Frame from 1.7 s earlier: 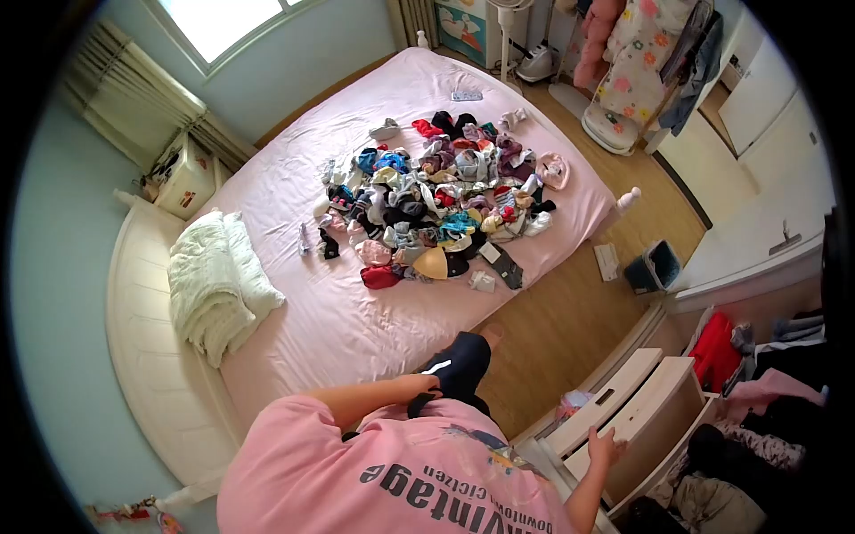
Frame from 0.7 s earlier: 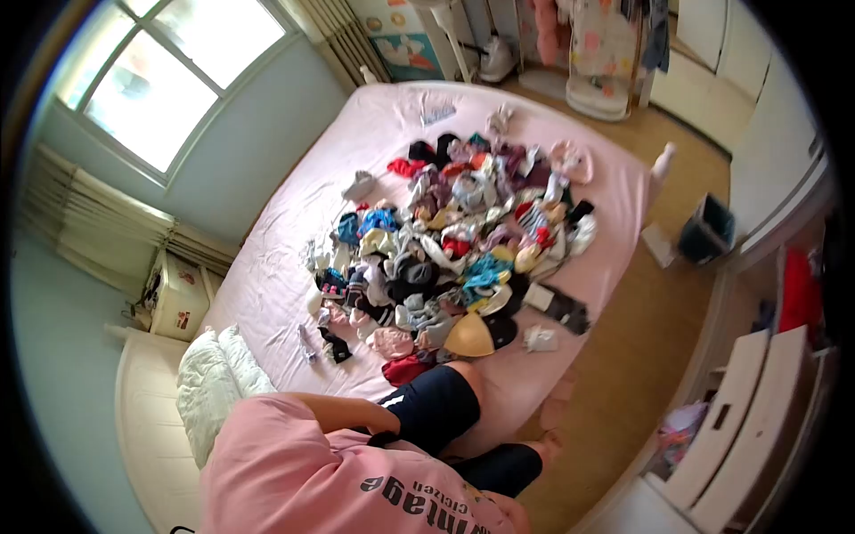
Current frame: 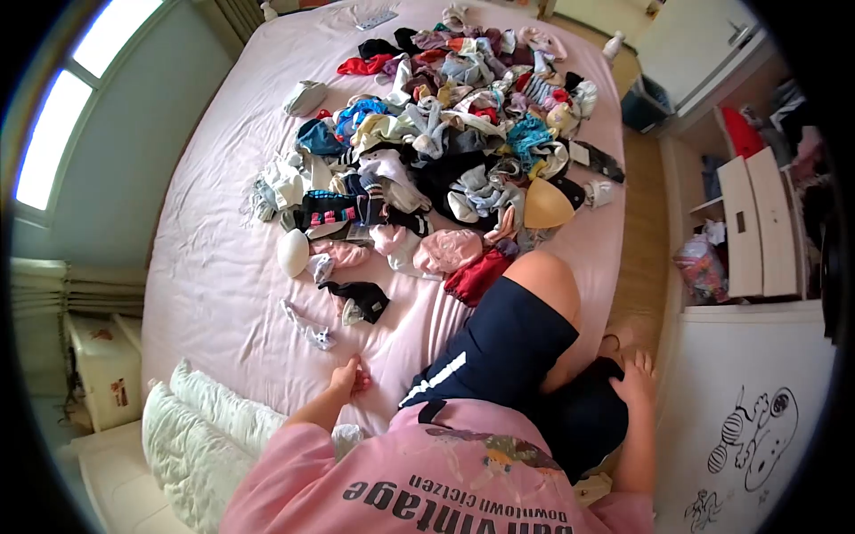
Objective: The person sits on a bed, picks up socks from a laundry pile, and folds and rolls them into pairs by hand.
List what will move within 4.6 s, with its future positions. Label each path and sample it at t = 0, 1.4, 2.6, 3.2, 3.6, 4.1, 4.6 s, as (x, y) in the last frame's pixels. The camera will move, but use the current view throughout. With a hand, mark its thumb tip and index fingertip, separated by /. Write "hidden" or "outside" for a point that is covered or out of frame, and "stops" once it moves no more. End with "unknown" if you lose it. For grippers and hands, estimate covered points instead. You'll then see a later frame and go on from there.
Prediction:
white sock with cartoon face: (307, 326) (307, 326) (307, 326) (307, 326) (307, 326) (307, 326) (283, 296)
black socks in plastic packaging: (357, 299) (357, 299) hidden (409, 210) (440, 249) (365, 272) (246, 270)
red garment: (476, 276) (476, 247) (395, 252) stops
long pink sock: hidden hidden hidden (365, 173) (360, 228) stops
left hand: (357, 355)/(364, 374) (362, 365)/(374, 361) (362, 246)/(360, 232) (371, 177)/(399, 171) (400, 203)/(421, 196) (306, 230)/(328, 211) (235, 292)/(225, 276)
right hand: (615, 379)/(627, 359) (461, 232)/(461, 230) (491, 172)/(489, 168) (444, 212)/(437, 199) (462, 261)/(452, 242) (408, 280)/(397, 258) (452, 244)/(441, 232)

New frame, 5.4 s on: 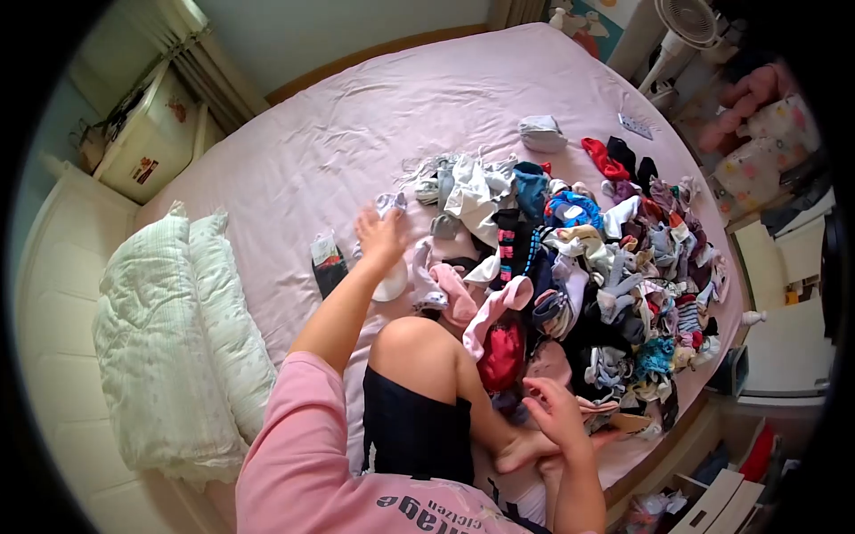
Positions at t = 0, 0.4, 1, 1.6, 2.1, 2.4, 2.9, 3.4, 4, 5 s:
white sock with cartoon face: (390, 206) (419, 225) (582, 362) (598, 422) (573, 451) (518, 416) (543, 389) (511, 469) (530, 359) (558, 326)
white sock with cartoon face: (425, 274) (425, 274) (425, 274) (425, 274) (425, 274) (425, 274) (425, 274) (425, 274) (425, 274) (620, 310)
red garment: (501, 352) (501, 352) (501, 352) (501, 352) (501, 352) (501, 352) (501, 352) (501, 352) (520, 324) (552, 290)
left hand: (404, 227)/(396, 215) (428, 246)/(415, 240) (600, 353)/(595, 353) (581, 436)/(594, 412) (580, 445)/(582, 437) (509, 416)/(508, 410) (525, 386)/(525, 379) (487, 477)/(493, 460) (520, 372)/(531, 351) (558, 329)/(574, 320)
right hand: (528, 402)/(530, 382) (544, 409)/(546, 392) (579, 407)/(599, 375) (604, 434)/(604, 429) (601, 456)/(599, 454) (577, 479)/(578, 484) (579, 515)/(591, 513) (512, 462)/(519, 455) (563, 408)/(616, 403) (598, 309)/(603, 311)

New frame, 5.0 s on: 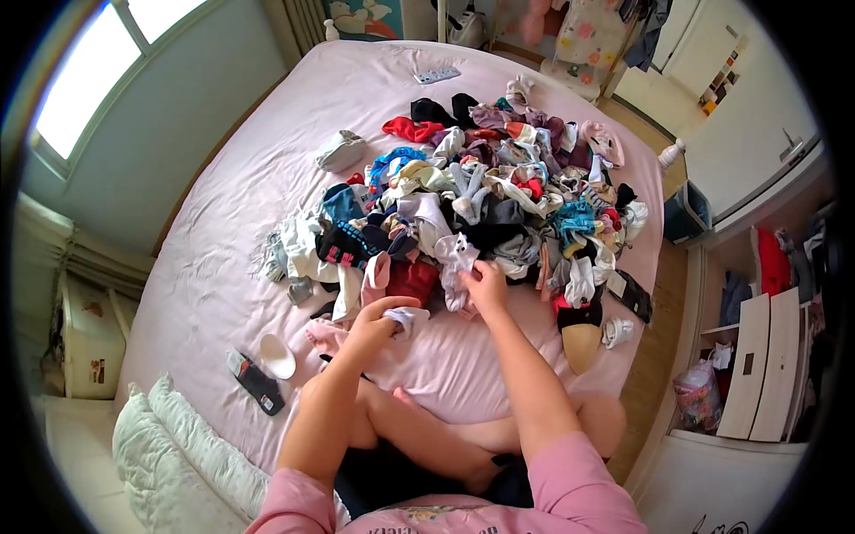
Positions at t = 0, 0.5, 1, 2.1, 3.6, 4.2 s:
white sock with cartoon face: (406, 320) (458, 359) (495, 367) (518, 376) (489, 402) (499, 379)
white sock with cartoon face: (456, 268) (536, 409) (536, 409) hidden hidden hidden
left hand: (401, 326)/(417, 306) (427, 333)/(452, 331) (458, 351)/(459, 348) (471, 362)/(473, 359) (485, 378)/(485, 383) (458, 362)/(460, 357)
right hand: (461, 272)/(473, 268) (528, 337)/(525, 326) (528, 369)/(525, 361) (555, 367)/(548, 360) (535, 385)/(529, 366) (544, 369)/(551, 366)

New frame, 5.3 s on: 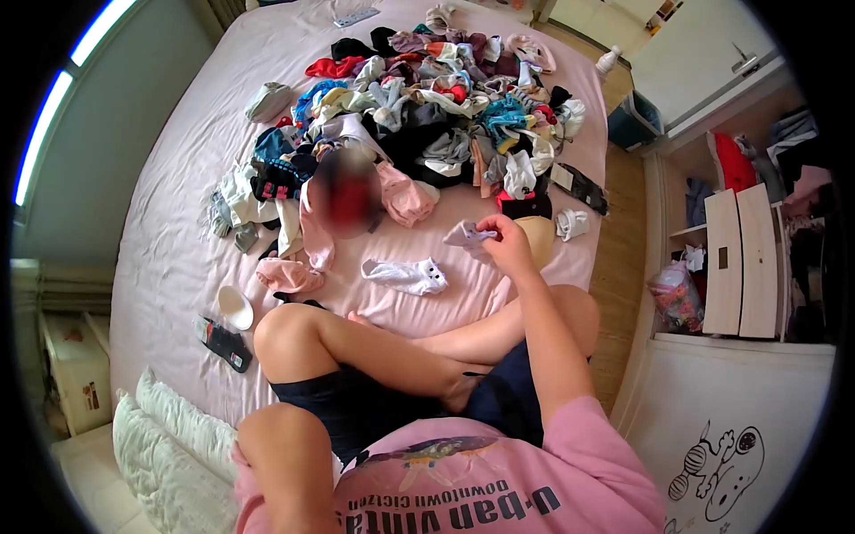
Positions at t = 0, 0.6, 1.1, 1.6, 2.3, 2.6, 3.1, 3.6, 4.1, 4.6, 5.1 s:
white sock with cartoon face: (405, 275) (405, 275) (405, 275) (405, 275) (445, 274) (457, 278) (455, 272) (468, 253) (461, 247) (447, 257) (438, 254)
white sock with cartoon face: hidden (456, 291) (406, 304) (419, 280) (442, 293) (458, 295) (452, 285) (461, 263) (454, 257) (439, 267) (430, 265)

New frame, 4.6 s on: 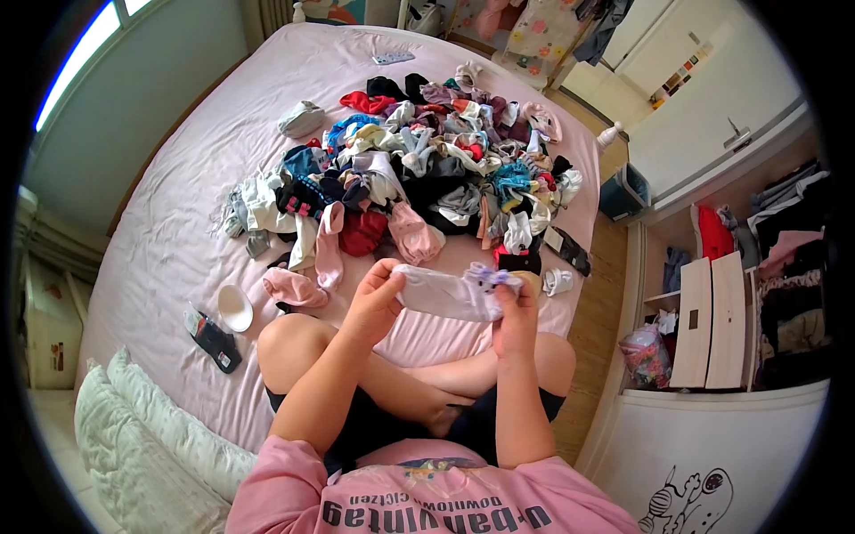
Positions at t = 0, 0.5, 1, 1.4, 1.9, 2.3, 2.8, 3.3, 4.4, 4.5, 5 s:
white sock with cartoon face: (454, 294) (447, 291) (473, 278) (412, 281) (433, 316) (426, 326) (437, 324) (441, 327) (443, 329) (441, 324) (436, 306)
white sock with cartoon face: (456, 298) (448, 295) (474, 282) (414, 285) (435, 318) (429, 328) (438, 326) (442, 330) (444, 331) (442, 326) (437, 308)
left hand: (392, 269)/(399, 269) (389, 267)/(395, 258) (422, 291)/(440, 307) (387, 268)/(397, 252) (426, 310)/(429, 297) (421, 303)/(416, 290) (418, 292)/(427, 291) (441, 310)/(449, 300) (440, 323)/(447, 305) (438, 320)/(444, 303) (426, 300)/(430, 285)
right hand: (512, 283)/(511, 277) (501, 294)/(510, 272) (504, 294)/(516, 283) (467, 320)/(471, 307) (451, 306)/(450, 288) (451, 305)/(447, 287) (465, 313)/(452, 314) (472, 300)/(464, 283) (459, 317)/(452, 293) (468, 312)/(465, 285) outside

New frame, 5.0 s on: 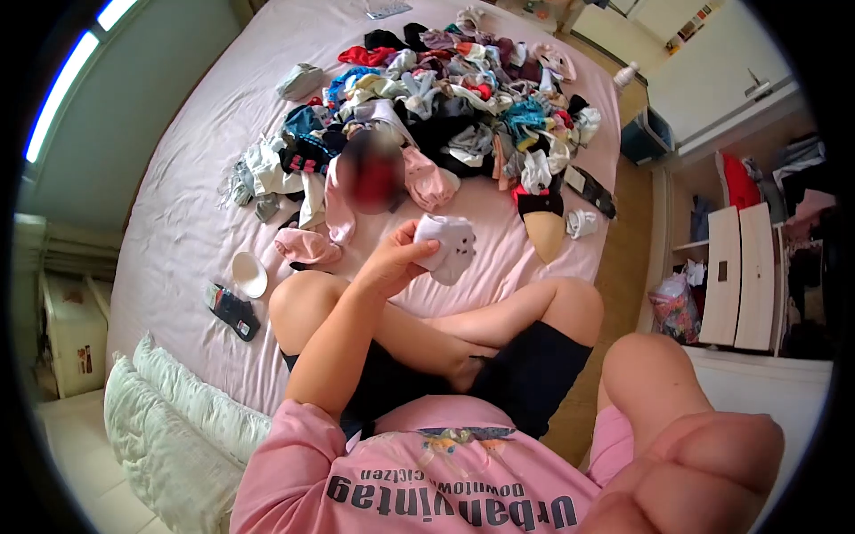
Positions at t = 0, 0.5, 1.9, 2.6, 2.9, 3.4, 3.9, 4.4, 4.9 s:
white sock with cartoon face: (446, 247) (437, 240) (450, 240) (454, 231) (454, 234) (443, 238) (449, 262) (458, 267) (458, 248)
white sock with cartoon face: (448, 250) (440, 242) (452, 243) (455, 234) (456, 237) (444, 241) (450, 265) (459, 269) (459, 250)
left hand: (435, 242)/(440, 225) (420, 232)/(433, 215) (436, 239)/(442, 228) (452, 256)/(446, 233) (450, 258)/(446, 235) (420, 245)/(430, 233) (431, 249)/(441, 243) (438, 246)/(450, 257) (444, 256)/(440, 241)
right hand: (477, 523)/outside (492, 520)/(503, 528) (454, 252)/(466, 241) (462, 247)/(467, 240) (454, 249)/(467, 239) (460, 249)/(465, 241) (481, 233)/(473, 233) (480, 238)/(473, 237) (463, 258)/(481, 257)

